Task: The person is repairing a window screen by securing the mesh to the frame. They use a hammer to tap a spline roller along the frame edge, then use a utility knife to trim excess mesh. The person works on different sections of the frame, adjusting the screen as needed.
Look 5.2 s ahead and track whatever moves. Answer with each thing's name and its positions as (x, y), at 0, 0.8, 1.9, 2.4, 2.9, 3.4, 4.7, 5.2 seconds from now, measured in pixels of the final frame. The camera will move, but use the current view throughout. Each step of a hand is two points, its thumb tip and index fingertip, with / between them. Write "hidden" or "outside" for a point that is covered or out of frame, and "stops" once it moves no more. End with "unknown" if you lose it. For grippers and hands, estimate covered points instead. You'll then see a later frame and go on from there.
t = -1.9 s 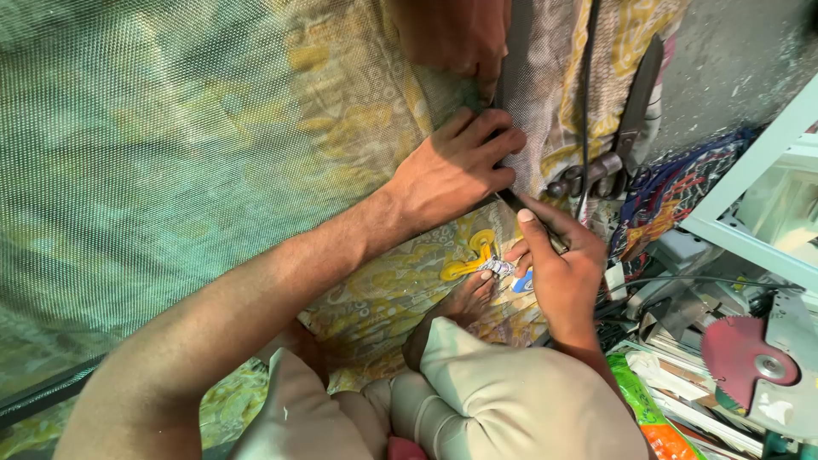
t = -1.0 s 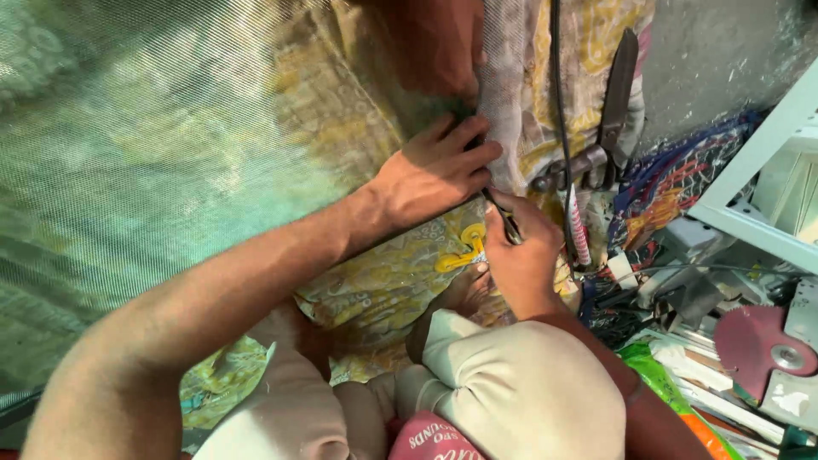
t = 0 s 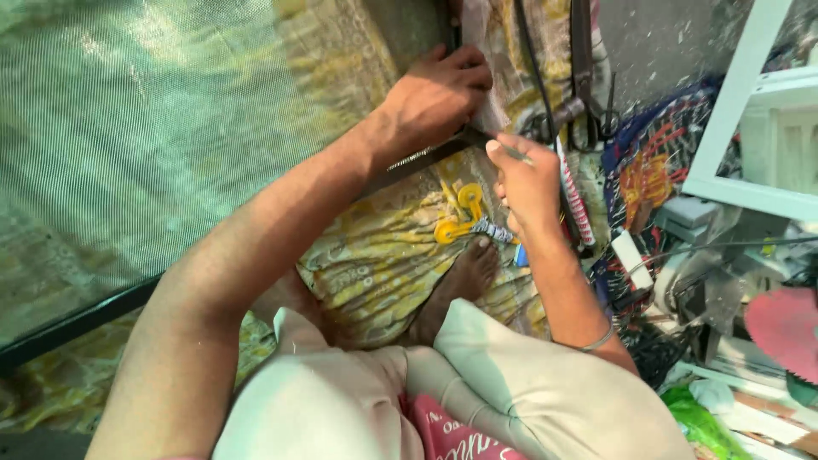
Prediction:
L-shaped dark metal tool: (504, 148) (500, 144) (490, 153) (483, 150) (484, 144) (477, 133) (488, 134) (481, 120)
left hand: (459, 121)/(471, 111) (465, 117)/(473, 104) (461, 129)/(460, 120) (443, 128)/(457, 116) (447, 121)/(465, 112) (452, 102)/(452, 100) (455, 115)/(457, 105) (452, 101)/(453, 92)
right hand: (492, 151)/(497, 144) (490, 139)/(493, 134) (478, 145)/(487, 136) (472, 147)/(475, 130) (471, 137)/(476, 125) (469, 132)/(476, 123) (477, 130)/(483, 114) (471, 114)/(473, 104)

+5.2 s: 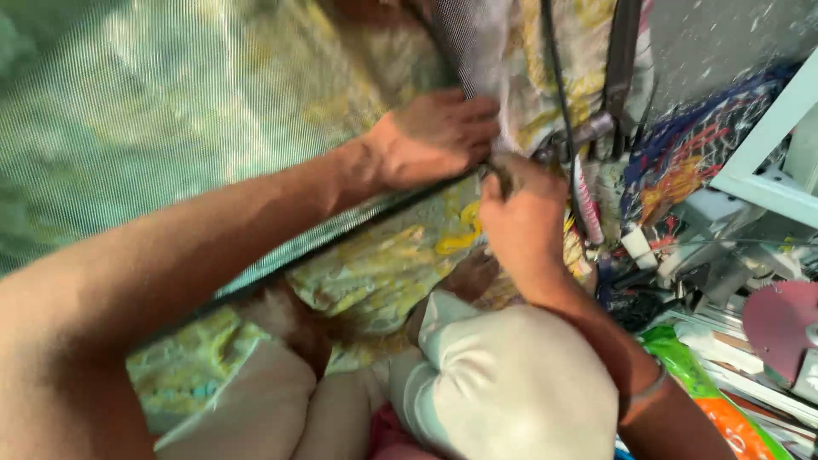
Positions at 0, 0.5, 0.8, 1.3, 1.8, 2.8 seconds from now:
L-shaped dark metal tool: (501, 179) (522, 154) (521, 184) (484, 215) (478, 149) (483, 124)
ball-peen hammer with white and red handle: (582, 181) (582, 181) (582, 181) (582, 181) (579, 167) (663, 195)
left hand: (469, 150)/(471, 139) (486, 128)/(496, 120) (455, 124)/(466, 116) (481, 272)/(488, 221) (480, 153)/(487, 139) (476, 106)/(471, 98)
right hand: (490, 170)/(493, 159) (504, 151)/(508, 151) (538, 186)/(531, 160) (500, 214)/(495, 176) (603, 181)/(609, 167) (669, 206)/(643, 214)

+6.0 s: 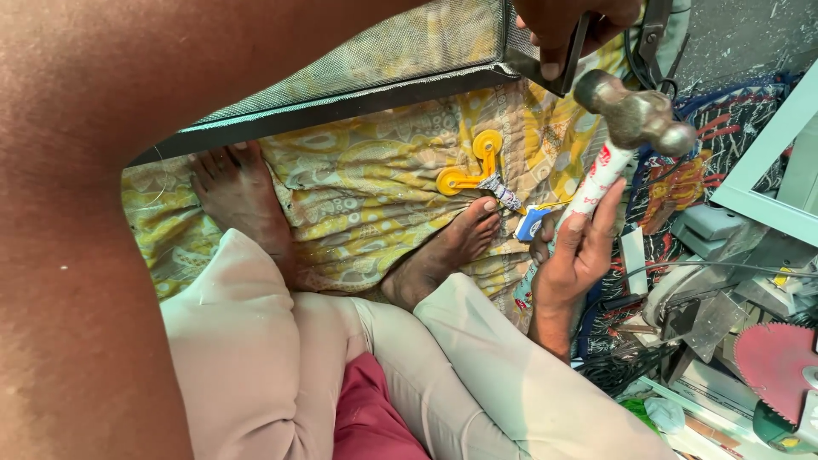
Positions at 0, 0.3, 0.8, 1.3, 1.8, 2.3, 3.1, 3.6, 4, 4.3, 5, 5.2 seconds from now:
L-shaped dark metal tool: (566, 66) (569, 62) (564, 45) (560, 58) (542, 47) (551, 49) (558, 50) (556, 61) (552, 49) (549, 51) (517, 49) (507, 48)
ball-peen hammer with white and red handle: (598, 181) (598, 177) (589, 173) (612, 187) (592, 175) (599, 173) (599, 174) (625, 210) (598, 180) (589, 187) (601, 189) (599, 187)
left hand: (553, 30)/(558, 26) (550, 33)/(554, 30) (553, 36)/(561, 33) (546, 38)/(555, 32) (544, 36)/(554, 30) (539, 38)/(552, 29) (531, 37)/(547, 27) (527, 41)/(545, 30) (527, 48)/(548, 36) (540, 45)/(551, 28) (493, 83)/(505, 71) (443, 113)/(466, 98)
right hand: (573, 217)/(618, 183) (578, 224)/(623, 191) (565, 216)/(605, 181) (587, 219)/(628, 190) (570, 213)/(608, 182) (574, 212)/(615, 177) (575, 217)/(617, 181) (598, 239)/(649, 203) (574, 214)/(613, 177) (564, 222)/(601, 191) (582, 225)/(614, 192) (581, 224)/(612, 194)

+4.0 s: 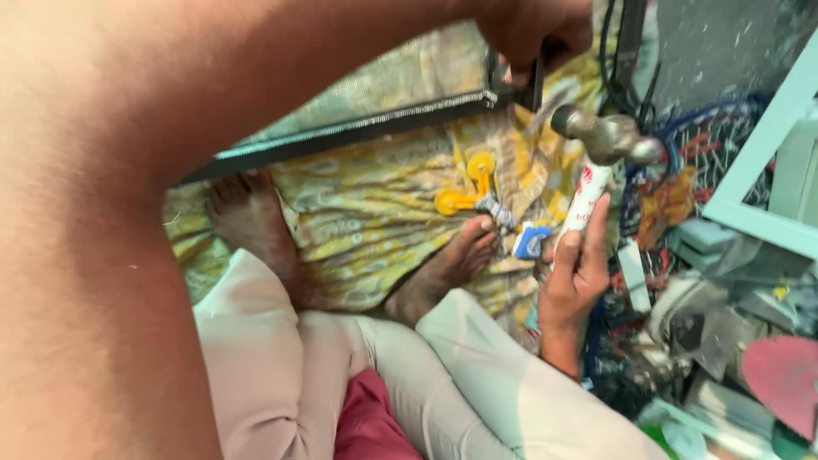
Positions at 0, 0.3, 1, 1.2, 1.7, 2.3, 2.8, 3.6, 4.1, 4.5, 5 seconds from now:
L-shaped dark metal tool: (534, 83) (532, 85) (503, 85) (494, 85) (467, 86) (494, 42) (513, 87) (508, 73) (493, 37) (503, 60) (505, 68)
ball-peen hammer with white and red handle: (584, 198) (577, 204) (588, 205) (587, 204) (582, 218) (577, 205) (594, 190) (591, 169) (639, 184) (619, 189) (610, 185)
left hand: (512, 83)/(530, 72) (524, 79)/(532, 66) (482, 117)/(492, 107) (439, 146)/(458, 132) (456, 90)/(446, 73) (484, 46)/(474, 27) (500, 101)/(495, 82) (503, 90)/(484, 71) (493, 57)/(477, 40) (493, 76)/(478, 61) (496, 82)/(484, 67)
right hand: (564, 230)/(598, 194) (556, 238)/(588, 207) (573, 239)/(601, 208) (572, 239)/(599, 210) (573, 231)/(604, 201) (568, 232)/(594, 201) (583, 219)/(615, 179) (590, 205)/(611, 161) (631, 224)/(667, 182) (609, 222)/(639, 182) (604, 215)/(632, 177)

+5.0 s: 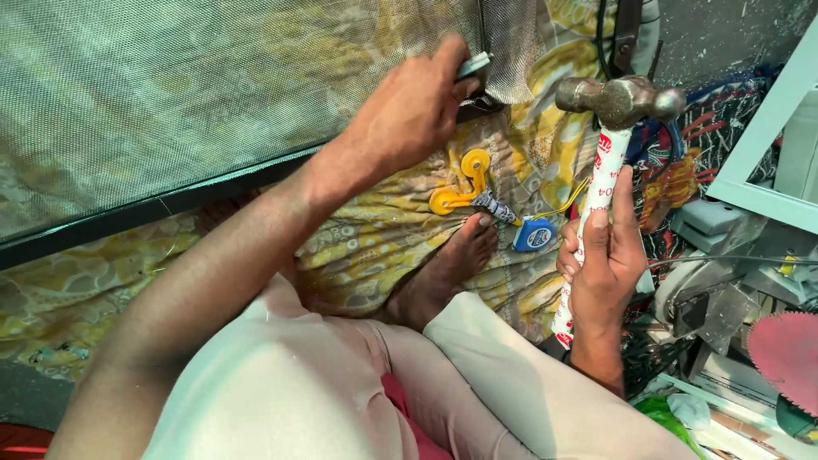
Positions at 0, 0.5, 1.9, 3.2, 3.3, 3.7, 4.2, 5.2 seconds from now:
L-shaped dark metal tool: (476, 70) (496, 109) (479, 160) (514, 80) (510, 92) (509, 96) (498, 116) (494, 67)
ball-peen hammer with white and red handle: (601, 181) (577, 201) (612, 194) (601, 146) (600, 150) (625, 152) (607, 199) (654, 190)
left hand: (467, 86)/(453, 71) (475, 114)/(470, 94) (478, 174)/(461, 156) (503, 104)/(493, 84) (497, 107)/(490, 89) (501, 110)/(499, 85) (505, 132)/(493, 108) (491, 77)/(487, 55)
right hand: (596, 216)/(622, 170) (583, 219)/(605, 177) (572, 201)/(601, 175) (548, 162)/(563, 147) (547, 161)/(562, 147) (576, 168)/(582, 145) (563, 226)/(574, 179) (587, 206)/(599, 168)

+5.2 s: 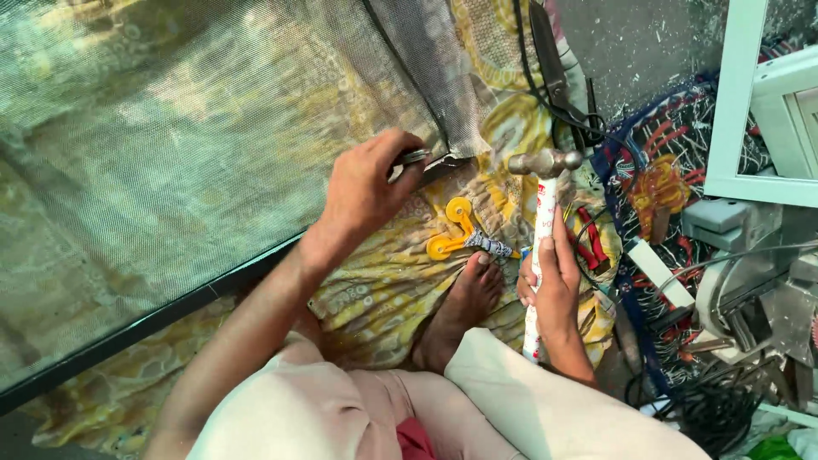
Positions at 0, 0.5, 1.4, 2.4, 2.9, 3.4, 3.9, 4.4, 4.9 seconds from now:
L-shaped dark metal tool: (417, 158) (480, 143) (486, 144) (396, 300) (410, 301) stops
ball-peen hammer with white and red handle: (543, 227) (526, 223) (562, 240) (566, 208) (585, 196) (585, 196) (585, 196) hidden hidden
yellow two-wheel spline roller: (464, 236) (464, 236) (464, 236) (464, 236) (473, 234) (487, 216) (530, 167) (572, 115) (570, 132)
left hand: (425, 162)/(418, 148) (477, 127)/(487, 126) (479, 131)/(478, 133) (402, 288)/(401, 281) (415, 223)/(423, 212) (398, 104)/(445, 74) (419, 101)/(429, 87) (439, 125)/(461, 97) (457, 109)/(467, 96)
right hand: (547, 242)/(554, 207) (545, 232)/(552, 197) (580, 267)/(602, 218) (557, 213)/(576, 192) (468, 247)/(489, 213) (501, 232)/(505, 197) (509, 178)/(517, 161) (562, 111)/(551, 106) (566, 150)/(590, 124)

